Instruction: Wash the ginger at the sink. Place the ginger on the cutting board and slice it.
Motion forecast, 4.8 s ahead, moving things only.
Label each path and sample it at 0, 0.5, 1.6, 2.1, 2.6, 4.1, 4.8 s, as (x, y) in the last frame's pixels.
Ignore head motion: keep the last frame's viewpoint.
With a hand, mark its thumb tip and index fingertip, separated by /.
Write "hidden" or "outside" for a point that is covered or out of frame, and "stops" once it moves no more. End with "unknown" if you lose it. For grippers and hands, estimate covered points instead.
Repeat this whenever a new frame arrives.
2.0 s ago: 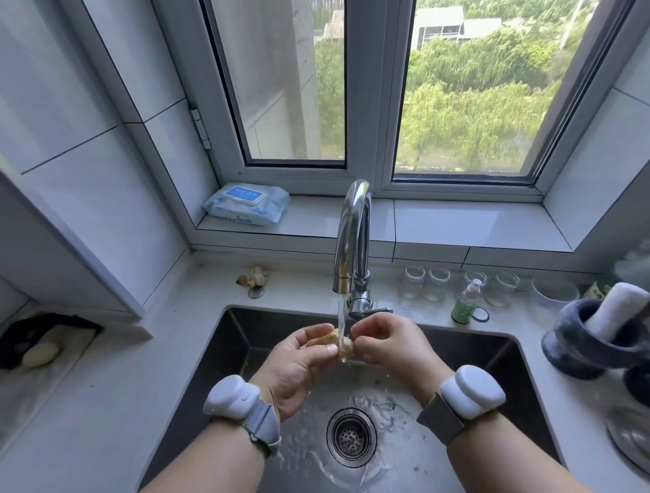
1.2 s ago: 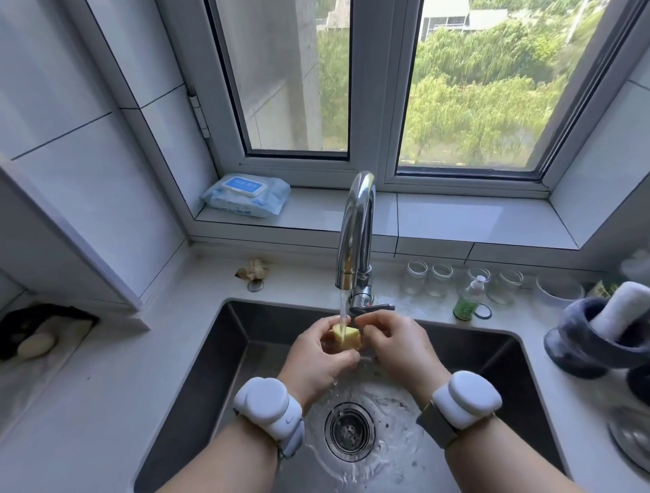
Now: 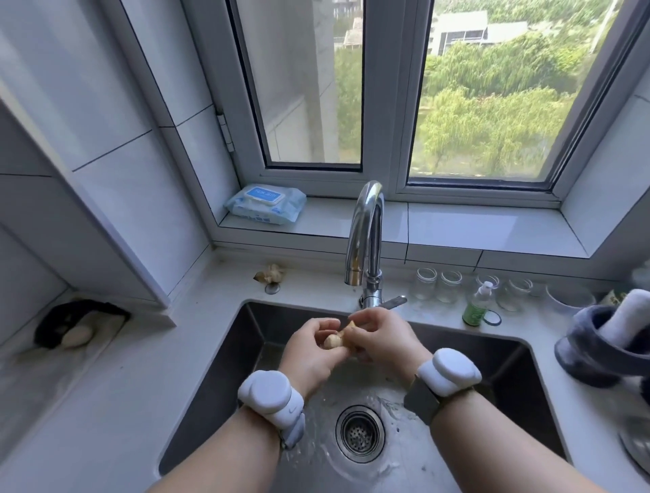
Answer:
piece of ginger: (338, 338) (324, 351) outside hidden hidden hidden hidden
left hand: (351, 349)/(342, 324) (325, 360)/(315, 346) outside unknown
right hand: (342, 331)/(345, 323) (349, 336)/(347, 325) outside unknown

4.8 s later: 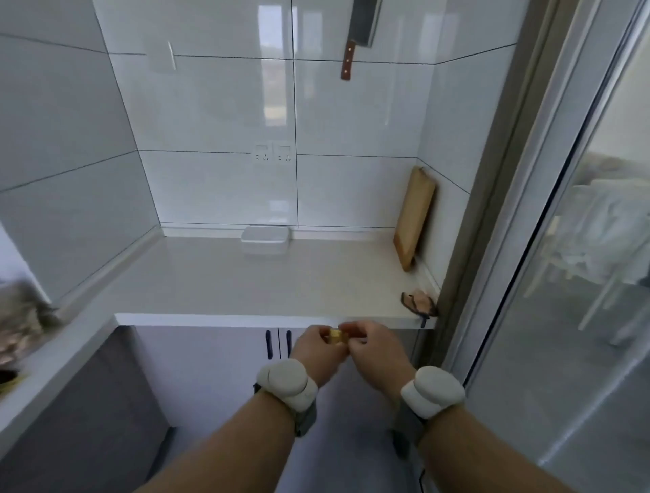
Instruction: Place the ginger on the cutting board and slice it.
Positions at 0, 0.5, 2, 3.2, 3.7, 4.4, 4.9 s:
piece of ginger: (336, 336) (362, 294) hidden hidden hidden hidden (310, 266)
wooden cutting board: (413, 218) (413, 218) (411, 201) (341, 261) (329, 281) (321, 277) (322, 273)
left hand: (347, 346)/(344, 340) (366, 305)/(349, 294) (402, 183)/(404, 183) (306, 262)/(295, 265) unknown
right hand: (352, 339)/(338, 325) (370, 301)/(357, 291) (413, 191)/(435, 184) (373, 263)/(386, 263) (371, 275)/(378, 280) (342, 263)/(350, 266) (324, 266)/(323, 266)

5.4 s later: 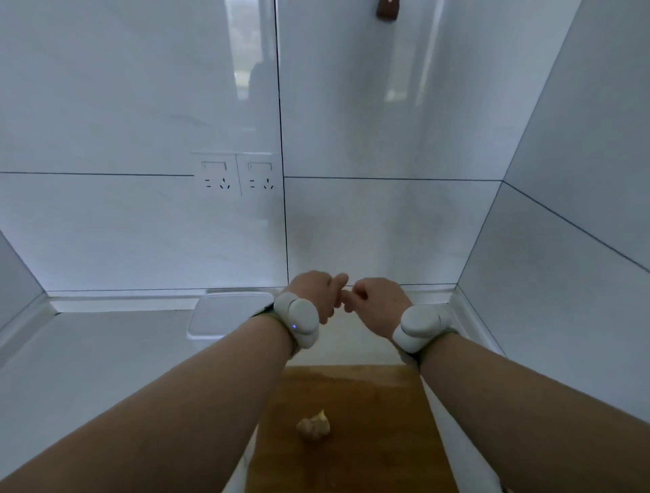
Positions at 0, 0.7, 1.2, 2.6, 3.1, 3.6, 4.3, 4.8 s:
piece of ginger: (314, 426) (314, 426) (314, 426) (314, 426) (314, 426) (314, 426) (314, 426) (324, 417)
cleaver with wooden handle: (388, 9) (388, 9) outside outside outside outside (336, 254) (343, 382)
left hand: (338, 283)/(337, 301) (374, 26)/outside outside outside outside outside (361, 295)/(356, 303) (328, 420)/(324, 403)
right hand: (340, 292)/(348, 308) outside outside unknown

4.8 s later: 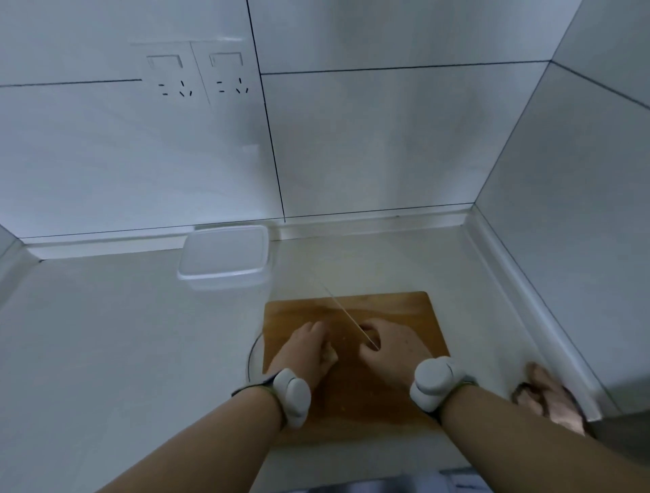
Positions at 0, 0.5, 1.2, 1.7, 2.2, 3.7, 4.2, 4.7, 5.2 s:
piece of ginger: (329, 354) (335, 340) stops
cleaver with wooden handle: (348, 315) (337, 322) (332, 333) (333, 332) (326, 326) (323, 328) (326, 328) (320, 328) (319, 324)
right hand: (356, 339)/(352, 321) (366, 349)/(365, 339) (372, 364)/(366, 361) (375, 365)/(370, 363) (366, 353)/(356, 348) (363, 352)/(353, 345) (366, 354)/(359, 356) (364, 356)/(356, 352) (357, 347)/(348, 344)

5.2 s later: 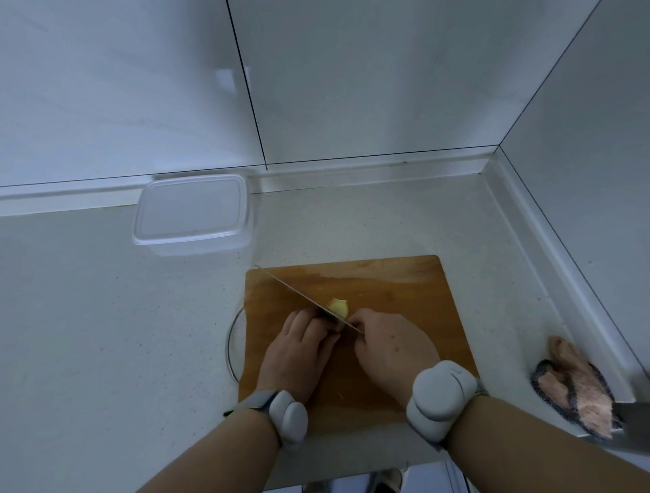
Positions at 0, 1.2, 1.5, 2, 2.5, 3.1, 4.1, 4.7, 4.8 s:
right hand: (357, 328)/(346, 323) (356, 327)/(347, 321) (362, 331)/(353, 329) (368, 340)/(360, 339) (357, 328)/(349, 319) (365, 332)/(355, 331) (366, 334)/(354, 326) (372, 344)/(363, 339) (370, 340)/(361, 335)

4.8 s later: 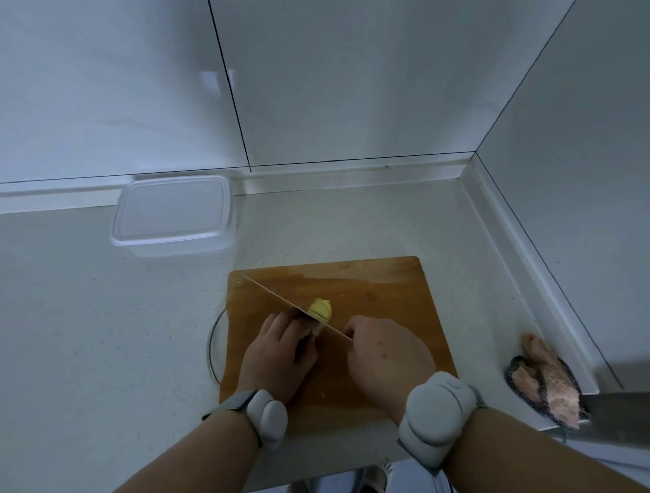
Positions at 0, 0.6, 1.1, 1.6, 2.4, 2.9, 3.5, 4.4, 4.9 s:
left hand: (314, 338)/(313, 317) (312, 338)/(309, 321) (313, 338)/(305, 323) stops
right hand: (352, 339)/(343, 335) (347, 330)/(333, 324) (354, 342)/(346, 341) (347, 337)/(338, 330) (352, 339)/(345, 340) (354, 342)/(345, 338) (342, 328)/(334, 322) (359, 345)/(350, 342) (347, 337)/(339, 329)

